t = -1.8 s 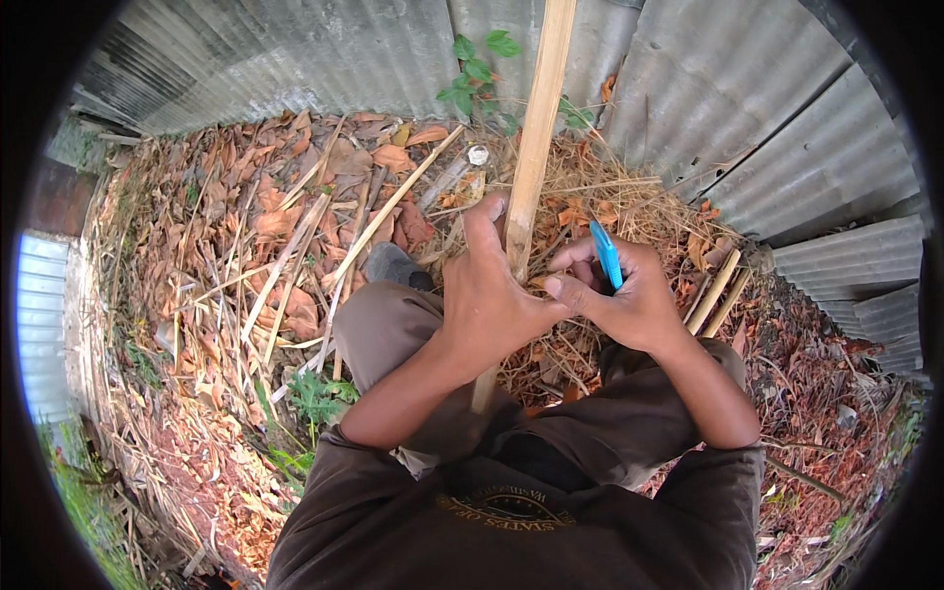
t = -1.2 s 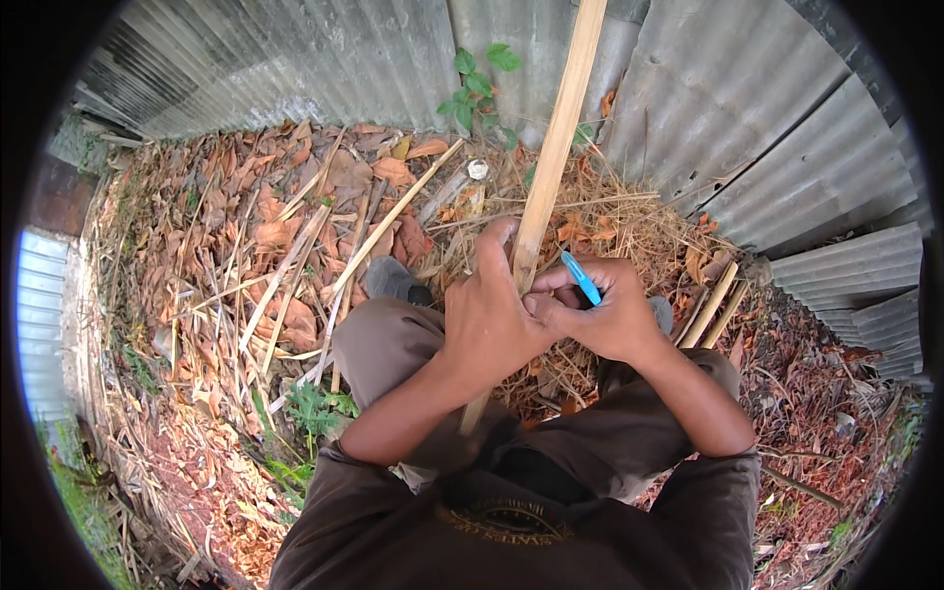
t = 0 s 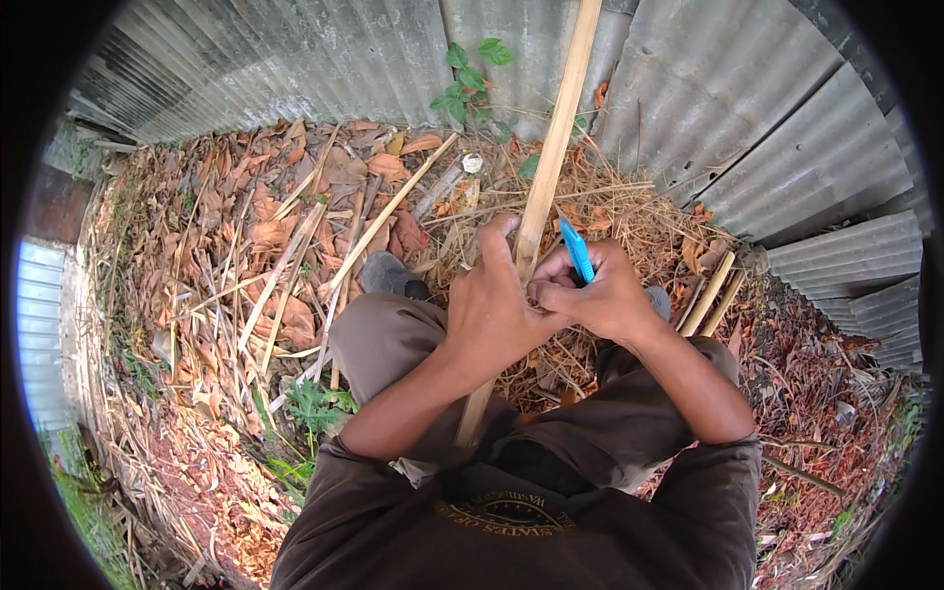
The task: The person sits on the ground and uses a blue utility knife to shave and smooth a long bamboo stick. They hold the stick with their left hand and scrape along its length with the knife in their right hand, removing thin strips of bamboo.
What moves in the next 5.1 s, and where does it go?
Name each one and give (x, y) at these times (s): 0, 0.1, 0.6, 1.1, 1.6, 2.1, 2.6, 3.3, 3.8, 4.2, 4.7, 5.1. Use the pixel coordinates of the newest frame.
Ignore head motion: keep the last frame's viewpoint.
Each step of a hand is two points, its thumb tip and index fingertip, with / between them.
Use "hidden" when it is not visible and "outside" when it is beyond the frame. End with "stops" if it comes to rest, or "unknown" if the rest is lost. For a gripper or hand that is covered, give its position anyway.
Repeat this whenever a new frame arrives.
long flat bamboo stick: (529, 239) (531, 239) (554, 236) (552, 230) (558, 260) (577, 315) (559, 245) (558, 266) (555, 309) (564, 259) (565, 243) (567, 271)
blue utility knife: (578, 252) (581, 252) (616, 228) (733, 171) (657, 206) (732, 173) (673, 198) (630, 180) (696, 135) (718, 173) (626, 192) (682, 154)
left hand: (563, 302)/(506, 219) (567, 304)/(507, 217) (566, 306)/(542, 212) (552, 290)/(542, 222) (537, 284)/(550, 245) (530, 366)/(556, 320) (548, 278)/(544, 258) (551, 300)/(547, 275) (540, 350)/(542, 319) (545, 318)/(543, 282) (560, 289)/(555, 250) (547, 310)/(550, 271)
right hand: (538, 291)/(540, 291) (542, 291)/(543, 291) (570, 270)/(569, 271) (697, 163)/(696, 195) (637, 210)/(659, 217) (730, 154)/(726, 181) (661, 196)/(678, 214) (605, 181)/(633, 194) (682, 123)/(692, 149) (710, 161)/(714, 191) (611, 205)/(643, 211) (655, 159)/(686, 184)

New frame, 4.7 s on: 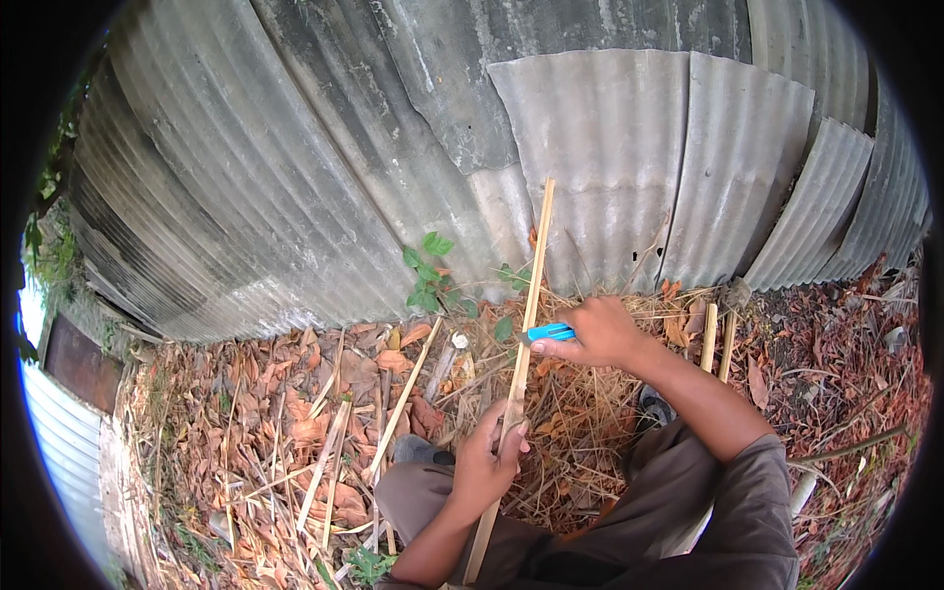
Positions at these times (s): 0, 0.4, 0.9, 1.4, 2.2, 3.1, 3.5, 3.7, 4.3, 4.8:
long flat bamboo stick: (516, 395) (526, 415) (516, 431) (492, 422) (498, 423) (517, 436) (517, 428) (513, 436) (503, 433) (506, 428)
blue utility knife: (552, 333) (591, 272) (595, 269) (586, 301) (535, 359) (636, 271) (560, 353) (559, 346) (606, 290) (552, 353)
left hand: (522, 432)/(512, 403) (520, 450)/(512, 420) (509, 472)/(502, 435) (495, 462)/(477, 428) (508, 452)/(504, 432) (523, 468)/(517, 434) (527, 462)/(513, 410) (520, 467)/(506, 415) (507, 471)/(503, 426) (509, 462)/(493, 407)
right hand: (538, 353)/(577, 339) (567, 292)/(611, 291) (575, 269)/(618, 272) (564, 310)/(602, 313) (514, 385)/(560, 351) (619, 269)/(645, 289) (540, 379)/(582, 352) (541, 371)/(584, 339) (587, 291)/(617, 305) (532, 370)/(574, 340)

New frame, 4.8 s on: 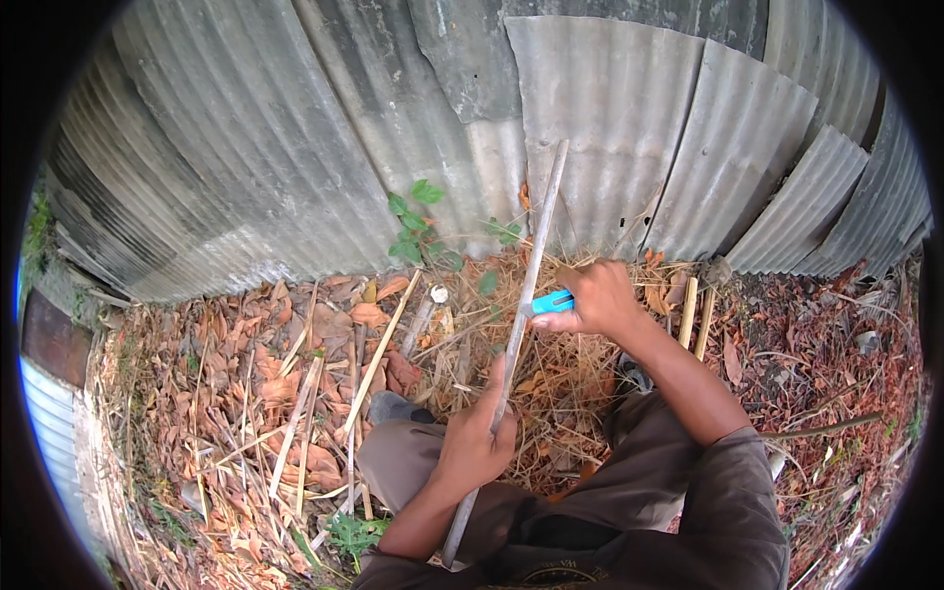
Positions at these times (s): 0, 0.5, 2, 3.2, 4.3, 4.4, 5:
long flat bamboo stick: (507, 378) (502, 404) (548, 404) (546, 401) (531, 391) (527, 388) (527, 379)
blue utility knife: (553, 302) (555, 312) (651, 205) (643, 207) (666, 210) (661, 214) (580, 260)
left hand: (509, 414)/(494, 354) (501, 434)/(494, 378) (544, 453)/(548, 400) (534, 438)/(543, 410) (529, 428)/(523, 392) (525, 424)/(519, 390) (528, 417)/(525, 390)
right hand: (534, 318)/(574, 291) (534, 332)/(571, 309) (631, 186)/(645, 220) (627, 200)/(644, 230) (657, 199)/(670, 233) (647, 203)/(662, 236) (559, 278)/(600, 260)

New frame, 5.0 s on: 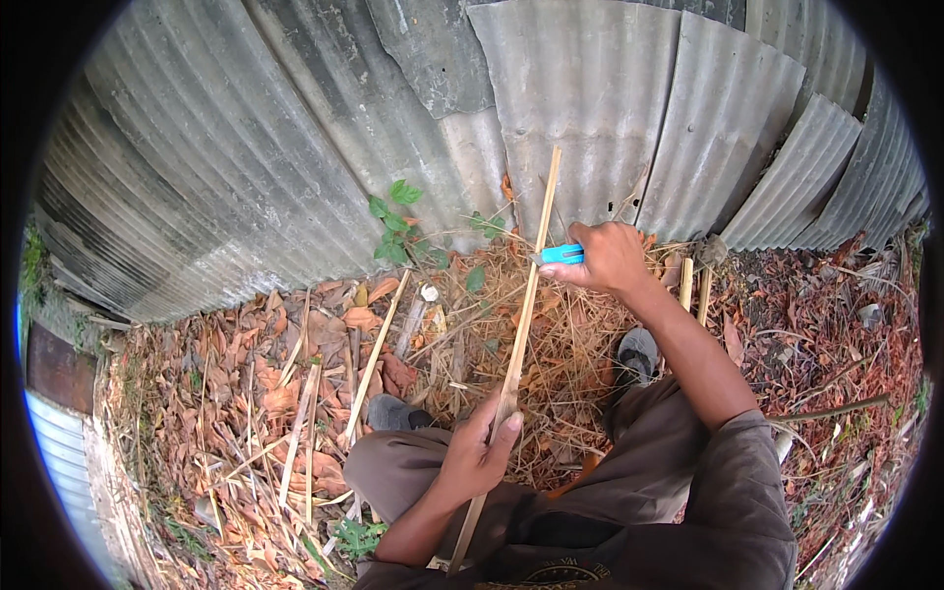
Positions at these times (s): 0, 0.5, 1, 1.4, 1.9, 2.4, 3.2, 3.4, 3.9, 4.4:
long flat bamboo stick: (512, 382) (491, 385) (504, 399) (475, 410) (495, 425) (523, 398) (501, 312) (501, 343) (521, 375) (476, 382)
blue utility knife: (562, 255) (609, 205) (546, 267) (527, 313) (560, 263) (589, 200) (552, 274) (544, 276) (587, 185) (557, 260)
left hand: (515, 421)/(512, 393) (491, 411)/(512, 392) (506, 433)/(520, 435) (470, 438)/(489, 444) (481, 455)/(501, 463) (504, 429)/(523, 437) (493, 328)/(503, 335) (527, 364)/(487, 316) (528, 412)/(501, 360) (501, 409)/(464, 357)
right hand: (540, 276)/(585, 253) (604, 207)/(625, 231) (528, 259)/(567, 261) (509, 329)/(542, 308) (533, 279)/(571, 267) (574, 201)/(606, 203) (535, 289)/(570, 273) (525, 295)/(562, 274) (563, 192)/(594, 204) (538, 265)/(571, 258)

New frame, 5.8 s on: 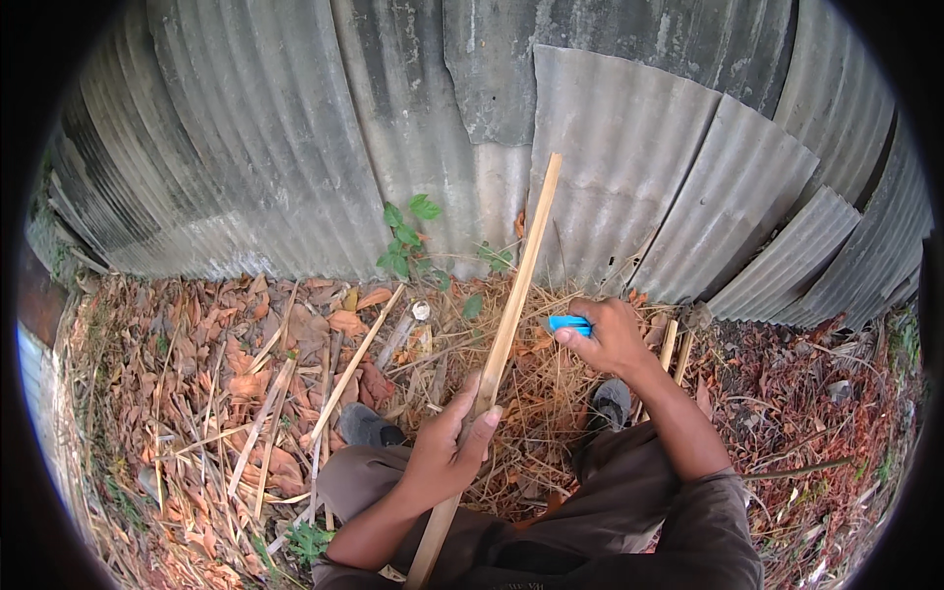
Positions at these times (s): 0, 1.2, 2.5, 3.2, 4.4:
long flat bamboo stick: (488, 386) (512, 431) (516, 394) (482, 397) (493, 418)
blue utility knife: (569, 324) (648, 245) (654, 246) (545, 322) (675, 262)
left hand: (498, 423)/(478, 378) (520, 469)/(509, 413) (527, 427)/(524, 397) (487, 434)/(477, 384) (482, 458)/(482, 412)
right hand: (552, 331)/(580, 324) (656, 232)/(647, 272) (654, 253)/(655, 276) (526, 331)/(570, 319) (657, 241)/(667, 282)

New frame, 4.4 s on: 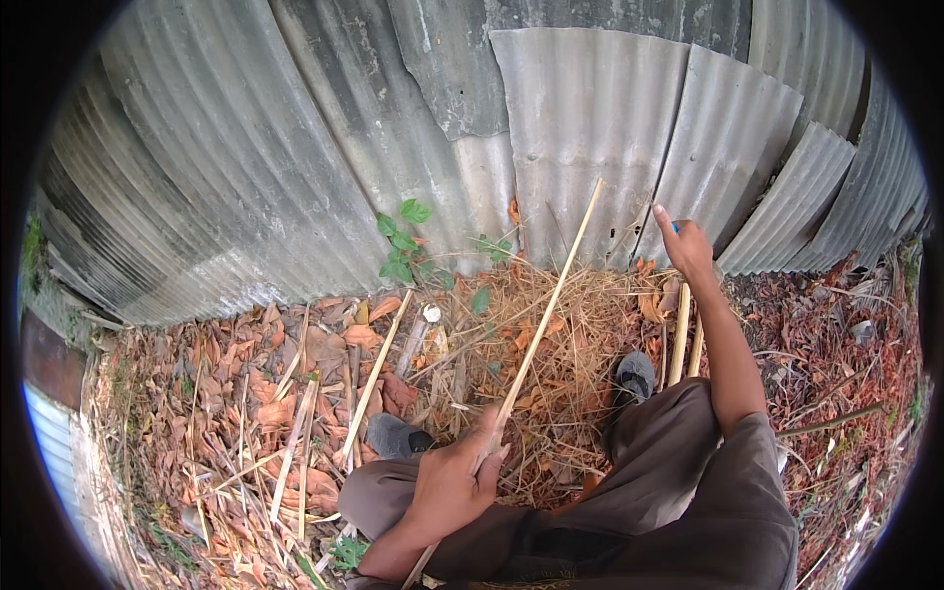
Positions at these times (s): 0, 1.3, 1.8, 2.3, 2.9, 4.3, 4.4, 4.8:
long flat bamboo stick: (504, 413) (505, 410) (486, 397) (506, 396) (561, 452) (503, 415) (507, 418) (507, 407)
blue utility knife: (674, 226) (572, 281) (628, 223) (563, 278) hidden (566, 282) (582, 252) (653, 210)
left hand: (499, 454)/(493, 409) (507, 449)/(489, 408) (501, 422)/(507, 406) (521, 425)/(508, 414) (551, 482)/(530, 458) (513, 450)/(491, 438) (514, 455)/(494, 442) (520, 446)/(499, 430)
right hand: (651, 208)/(669, 247) (543, 305)/(588, 292) (619, 222)/(638, 251) (537, 296)/(579, 289) (657, 195)/(666, 239) (550, 284)/(588, 277) (561, 257)/(596, 257) (654, 206)/(661, 241)

